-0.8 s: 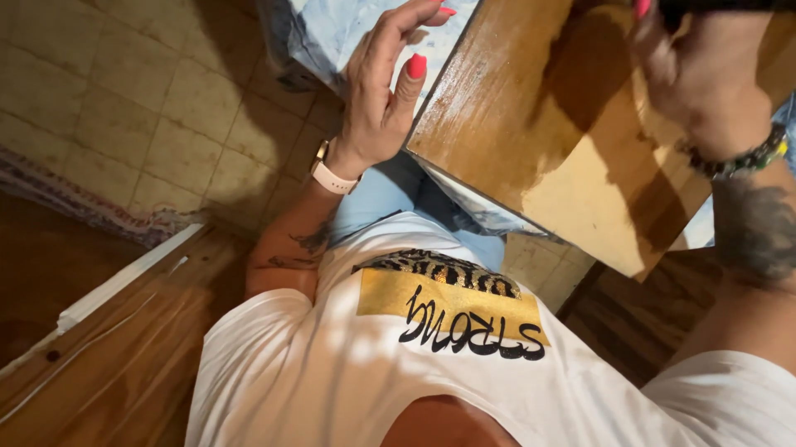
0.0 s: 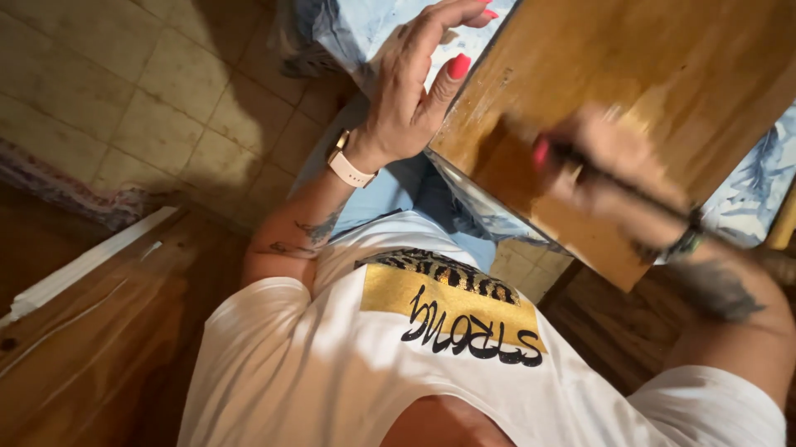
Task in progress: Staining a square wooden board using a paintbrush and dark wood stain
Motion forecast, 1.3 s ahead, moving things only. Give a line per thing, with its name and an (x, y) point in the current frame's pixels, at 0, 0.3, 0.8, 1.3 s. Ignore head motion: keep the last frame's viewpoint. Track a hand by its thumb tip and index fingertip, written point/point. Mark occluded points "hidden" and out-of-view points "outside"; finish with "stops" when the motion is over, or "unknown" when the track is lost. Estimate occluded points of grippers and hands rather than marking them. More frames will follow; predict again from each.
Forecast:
black-handled paintbrush: (597, 171) (627, 85) (556, 198) (792, 248)
left hand: (460, 65)/(485, 10) (461, 64)/(484, 8) (454, 65)/(480, 14) (532, 213)/(577, 170)
right hand: (540, 155)/(558, 156) (574, 92)/(576, 94) (504, 177)/(512, 178) (775, 211)/(764, 203)

